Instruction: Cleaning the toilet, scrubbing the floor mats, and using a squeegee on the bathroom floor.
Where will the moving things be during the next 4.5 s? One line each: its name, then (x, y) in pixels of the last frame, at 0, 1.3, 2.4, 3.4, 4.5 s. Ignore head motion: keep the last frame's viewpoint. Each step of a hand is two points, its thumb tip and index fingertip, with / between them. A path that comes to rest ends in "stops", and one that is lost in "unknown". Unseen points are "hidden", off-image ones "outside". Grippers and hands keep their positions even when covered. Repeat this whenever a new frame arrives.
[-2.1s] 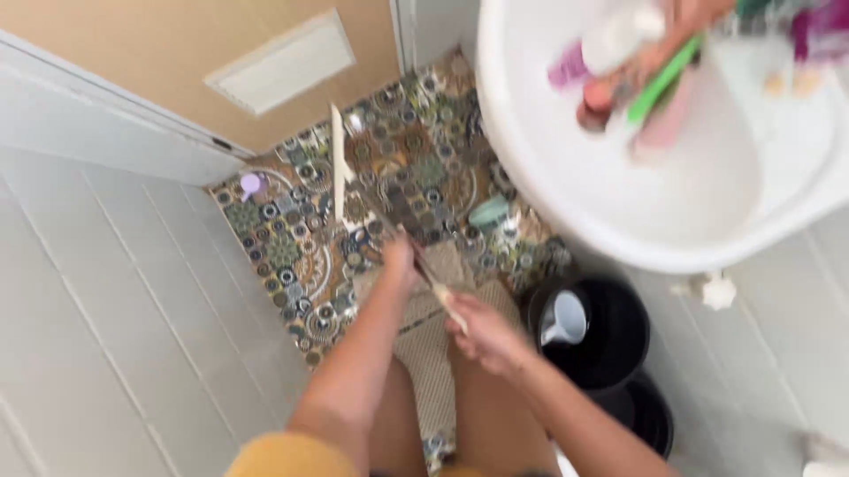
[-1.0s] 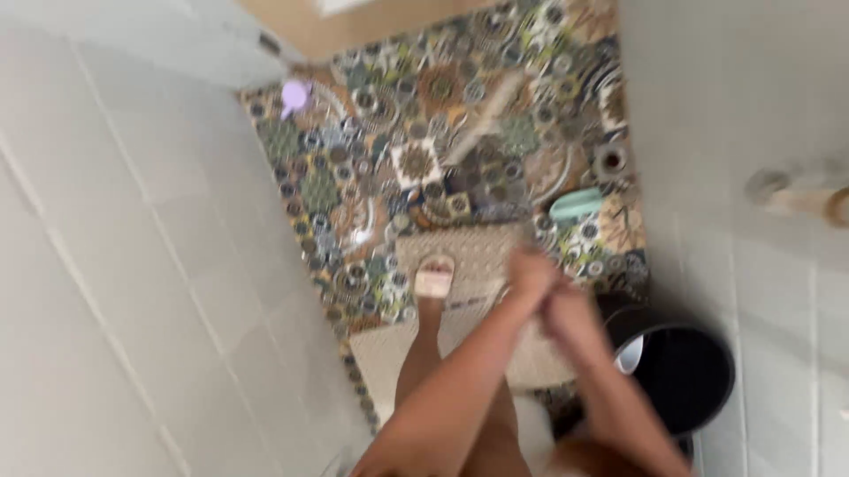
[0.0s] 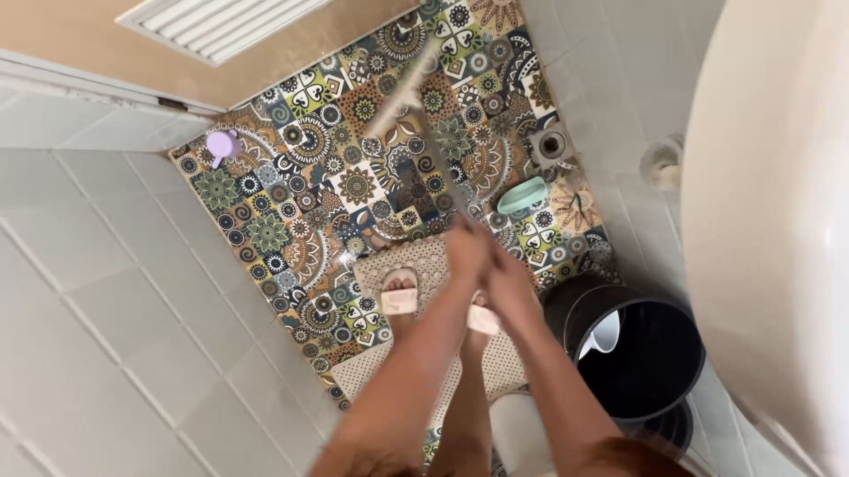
long-handled floor squeegee: (423, 127) (346, 216) (255, 291) (461, 188) (310, 216)
left hand: (477, 223)/(474, 221) (431, 274)/(426, 274) (322, 345)/(317, 347) (533, 259)/(518, 255) (391, 256)/(388, 249)
right hand: (480, 251)/(477, 243) (427, 289)/(425, 293) (333, 364)/(333, 382) (542, 298)/(541, 310) (418, 259)/(402, 265)

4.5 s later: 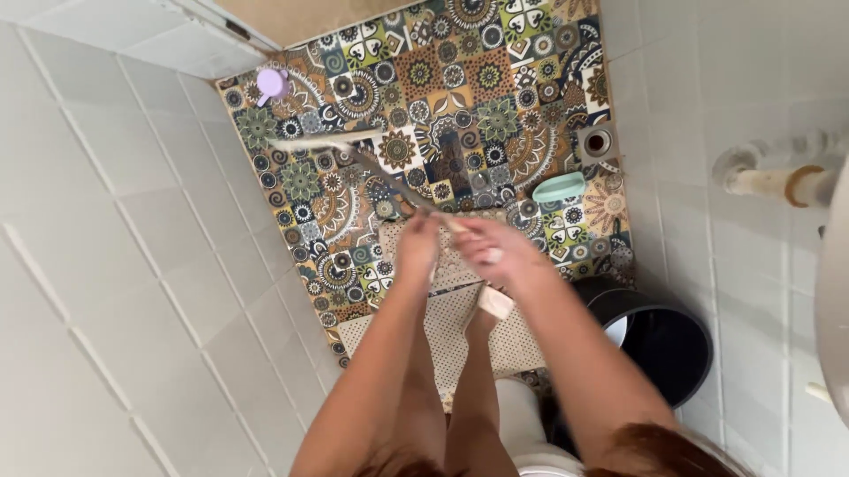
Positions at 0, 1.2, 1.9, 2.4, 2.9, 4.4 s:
long-handled floor squeegee: (363, 160) (544, 92) (581, 103) (442, 162) (407, 172) (548, 182)
left hand: (433, 214)/(427, 208) (433, 219)/(436, 220) (444, 225)/(449, 231) (463, 213)/(465, 222) (466, 224)/(466, 228) (594, 241)/(580, 241)
right hand: (463, 220)/(447, 223) (605, 172)/(607, 161) (635, 195)/(638, 197) (531, 274)/(526, 245) (490, 239)/(482, 244) (640, 267)/(641, 282)

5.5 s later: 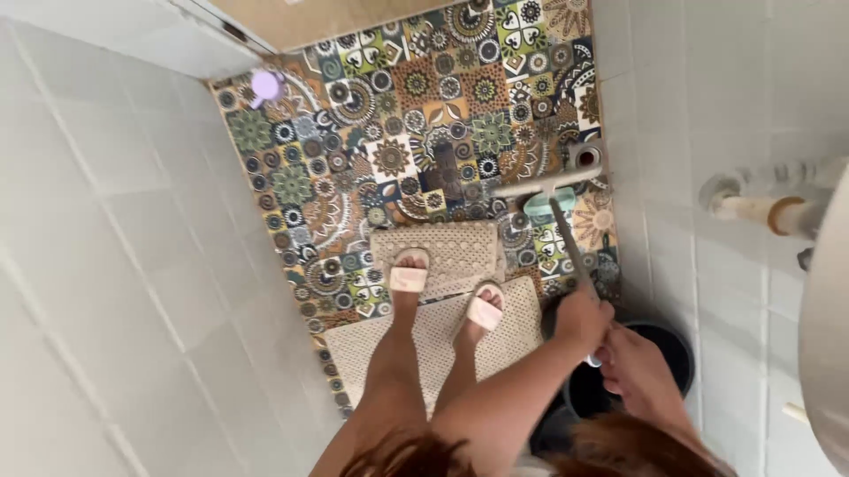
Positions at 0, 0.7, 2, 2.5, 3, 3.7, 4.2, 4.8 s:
long-handled floor squeegee: (558, 217) (532, 136) outside outside outside (602, 86) stops
left hand: (599, 302)/(586, 299) (443, 188)/(445, 196) (454, 173)/(455, 178) (460, 178)/(462, 181) (454, 185)/(456, 185) (407, 213)/(407, 217) (373, 297)/(347, 292) (396, 271)/(374, 271)
right hand: (606, 331)/(594, 334) (583, 216)/(581, 214) outside outside outside (570, 77)/(563, 87) (531, 264)/(527, 264) (504, 264)/(526, 252)

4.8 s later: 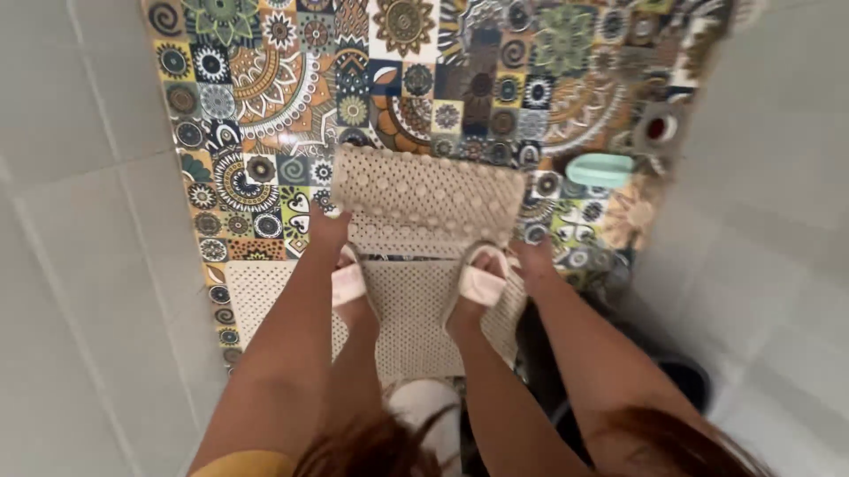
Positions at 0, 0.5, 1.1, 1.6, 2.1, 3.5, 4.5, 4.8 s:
beige perforated bath mat: (424, 201) (434, 191) (432, 138) (438, 141) (480, 72) stops
mint green scrub brush: (600, 170) (600, 170) (600, 170) (600, 170) (600, 170) (606, 236) (684, 273) (685, 284)
black bucket: (624, 378) (624, 378) (624, 378) (624, 378) (624, 378) outside (556, 373) (553, 416)
left hand: (349, 207)/(315, 196) (320, 142)/(327, 153) (321, 138)/(327, 149) (361, 131)/(328, 126) (303, 7)/(343, 9) (715, 365)/(669, 335) (764, 371)/(746, 350) (772, 381)/(751, 359)
right hand: (510, 240)/(539, 230) (562, 142)/(547, 142) (577, 158)/(570, 161) (518, 143)/(522, 145) (607, 139)/(615, 137) outside (525, 444)/(521, 446) outside

